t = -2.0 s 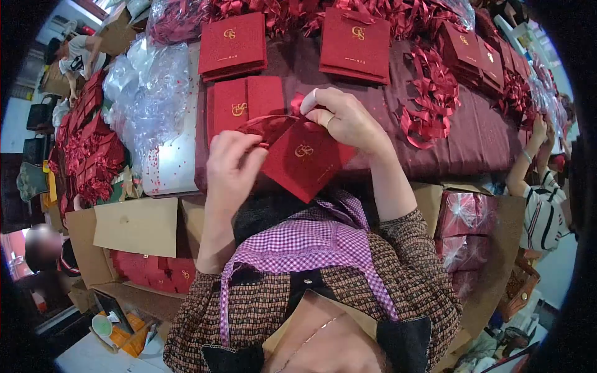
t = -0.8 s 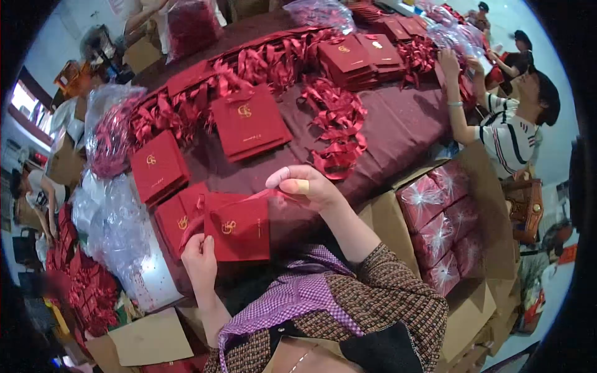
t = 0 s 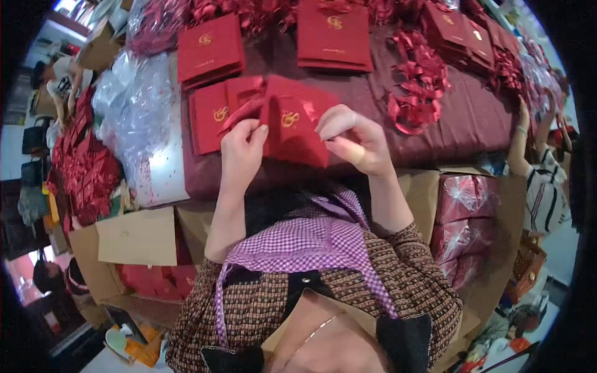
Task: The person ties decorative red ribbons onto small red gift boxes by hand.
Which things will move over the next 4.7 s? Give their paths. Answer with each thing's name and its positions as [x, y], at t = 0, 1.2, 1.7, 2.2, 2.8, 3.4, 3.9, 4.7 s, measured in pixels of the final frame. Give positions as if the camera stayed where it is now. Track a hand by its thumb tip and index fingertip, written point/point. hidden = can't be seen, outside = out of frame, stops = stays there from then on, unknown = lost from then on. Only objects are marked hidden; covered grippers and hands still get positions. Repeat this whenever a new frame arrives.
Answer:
red paper gift bag with gold logo: [297, 121] [302, 120] [301, 114] [305, 124] [313, 193] [303, 168] [311, 167] [301, 103]
red satin ribbon: [303, 106] [290, 110] [286, 115] [303, 123] [287, 161] [282, 128] [310, 141] [294, 60]
left hand: [262, 128]/[260, 126] [269, 143]/[267, 128] [273, 151]/[274, 138] [274, 159]/[275, 154] [272, 175]/[272, 178] [274, 159]/[279, 140] [285, 147]/[293, 134] [267, 76]/[275, 71]
right hand: [327, 147]/[326, 136] [287, 142]/[291, 140] [288, 148]/[293, 146] [303, 173]/[308, 155] [300, 192]/[305, 182] [298, 132]/[304, 129] [316, 114]/[315, 99] [341, 143]/[314, 116]

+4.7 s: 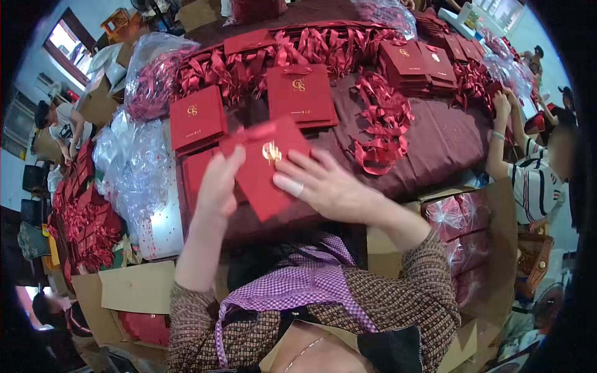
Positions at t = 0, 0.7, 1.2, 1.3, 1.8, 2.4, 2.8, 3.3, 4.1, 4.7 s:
red paper gift bag with gold logo: [271, 166] [305, 100] [304, 94] [304, 91] stops
red paper gift bag with gold logo: [199, 173] [199, 173] [199, 173] [199, 173] [199, 173] [199, 173] [224, 181] [239, 182] [245, 189] [240, 197]
red satin ribbon: [258, 132] [300, 77] [303, 73] [302, 70] [303, 68] stops
red satin ribbon: hidden hidden hidden hidden hidden hidden [324, 150] [328, 143] [316, 145] [299, 168]
left hand: [241, 146]/[248, 140] [297, 104]/[291, 87] [279, 88]/[259, 76] [271, 88]/[254, 85] [291, 95]/[272, 82] [165, 168]/[162, 164] [218, 182]/[197, 177] [225, 177]/[206, 169] [224, 178]/[216, 171] [226, 183]/[224, 174]
right hand: [308, 195]/[281, 176] [314, 125]/[303, 109] [316, 111]/[309, 98] [326, 94]/[322, 84] [316, 88]/[330, 77] [345, 148]/[353, 137] [295, 172]/[295, 161] [298, 165]/[298, 155] [279, 163]/[282, 157] [246, 186]/[251, 183]

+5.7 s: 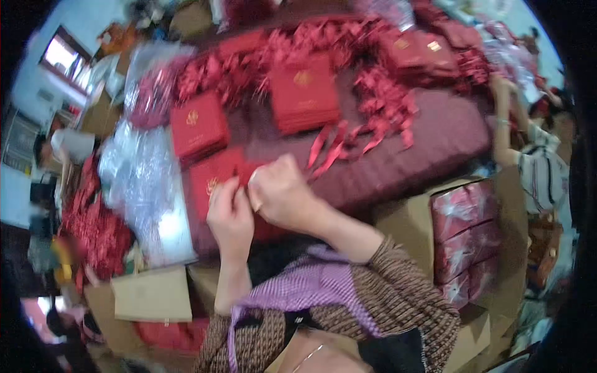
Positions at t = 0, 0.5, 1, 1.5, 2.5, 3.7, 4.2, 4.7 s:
red paper gift bag with gold logo: [261, 200] [279, 222] [285, 225] [272, 231] [261, 203] [254, 184] [262, 184] [263, 180]
red satin ribbon: hidden hidden [254, 190] [235, 199] [260, 178] [243, 163] [264, 166] [257, 166]
left hand: [240, 190]/[236, 182] [247, 199]/[251, 189] [250, 204]/[250, 203] [206, 195]/[209, 194] [230, 211]/[224, 213] [228, 196]/[226, 190] [230, 192]/[228, 190] [238, 191]/[241, 185]
right hand: [253, 191]/[262, 191] [263, 197]/[271, 193] [262, 199]/[252, 181] [280, 201]/[275, 201] [282, 204]/[282, 159] [305, 178]/[301, 173] [331, 154]/[322, 160] [301, 183]/[297, 180]

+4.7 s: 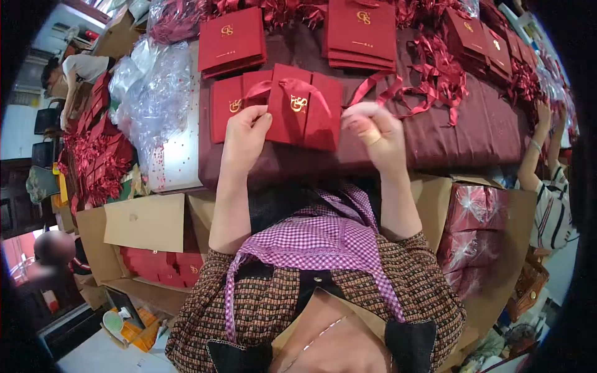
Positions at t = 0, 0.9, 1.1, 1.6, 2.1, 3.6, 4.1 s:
red paper gift bag with gold logo: [304, 107] [312, 104] [313, 100] [328, 96] [323, 106] [334, 103] [326, 131]
red satin ribbon: [303, 89] [305, 91] [308, 90] [314, 95] [306, 99] [320, 103] [308, 117]
left hand: [269, 116]/[272, 109] [279, 122]/[282, 116] [280, 124]/[283, 116] [290, 122]/[290, 118] [290, 124]/[290, 118] [292, 140]/[296, 134] [287, 147]/[288, 145]
right hand: [351, 121]/[347, 117] [298, 127]/[305, 124] [298, 127]/[305, 124] [304, 126]/[310, 126] [299, 129]/[307, 129] [309, 139]/[318, 140] [318, 156]/[320, 127]

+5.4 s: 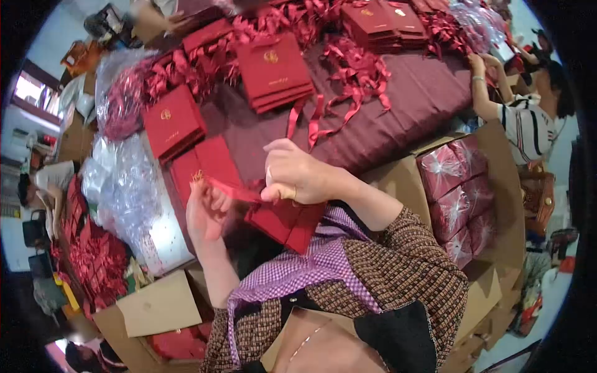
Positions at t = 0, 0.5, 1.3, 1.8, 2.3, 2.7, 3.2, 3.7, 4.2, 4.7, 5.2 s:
red paper gift bag with gold logo: [287, 216] [284, 209] [247, 187] [245, 187] [247, 189] [260, 191] [266, 195] [266, 200] [277, 215] [283, 199] [260, 186]
red satin ribbon: [238, 193] [245, 176] [198, 170] [199, 171] [206, 170] [214, 172] [218, 172] hidden hidden hidden [221, 168]
red satin ribbon: [315, 119] [315, 119] [318, 116] [298, 139] [301, 141] [309, 138] [318, 139] [327, 143] [290, 176] [264, 176] [263, 179]
left hand: [192, 183]/[207, 184] [254, 195]/[252, 180] [219, 184]/[218, 181] [222, 184]/[217, 176] [227, 183]/[219, 177] [239, 183]/[231, 171] [239, 186]/[232, 172] [228, 191]/[229, 187] [226, 195]/[226, 197] [243, 212]/[240, 205] [225, 198]/[222, 196]
right hand: [268, 203]/[278, 190] [252, 165]/[252, 168] [275, 134]/[277, 128] [240, 176]/[237, 171] [236, 176]/[238, 171] [243, 174]/[242, 167] [247, 176]/[251, 171] [253, 195]/[254, 181] [260, 194]/[257, 192] [261, 168]/[261, 167] [285, 124]/[278, 114]

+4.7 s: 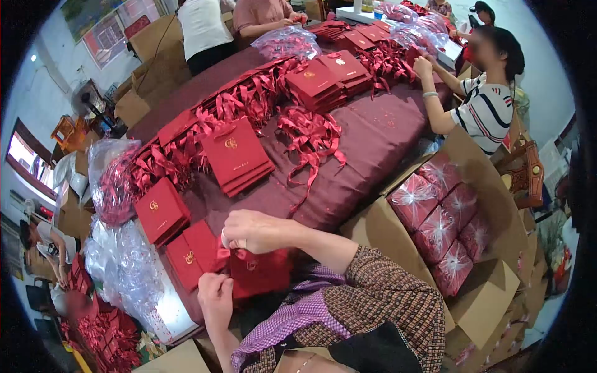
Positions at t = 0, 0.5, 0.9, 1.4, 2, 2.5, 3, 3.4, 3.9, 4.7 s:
red paper gift bag with gold logo: [258, 268] [242, 259] [235, 254] [229, 244] [235, 239] [242, 235] [242, 236] [241, 234] [244, 229] [266, 270]
red satin ribbon: hidden [207, 248] [201, 247] [198, 237] [202, 234] [208, 232] [209, 231] [208, 230] [211, 230] hidden
red satin ribbon: [238, 252] [244, 252] [234, 248] [234, 240] [235, 230] [229, 229] [230, 228] [230, 228] [232, 228] [229, 257]
left hand: [229, 282]/[225, 277] [214, 273]/[211, 272] [208, 267]/[207, 268] [206, 256]/[203, 257] [212, 254]/[211, 254] [218, 253]/[216, 247] [222, 256]/[219, 248] [223, 257]/[220, 249] [227, 259]/[226, 251] [238, 278]/[238, 278]
right hand: [234, 246]/[234, 245] [248, 205]/[241, 198] [275, 251]/[258, 253] [281, 258]/[264, 260] [276, 237]/[269, 236] [240, 255]/[240, 250] [236, 253]/[237, 249] [235, 253]/[237, 251] [237, 255]/[238, 249] [245, 271]/[235, 261]

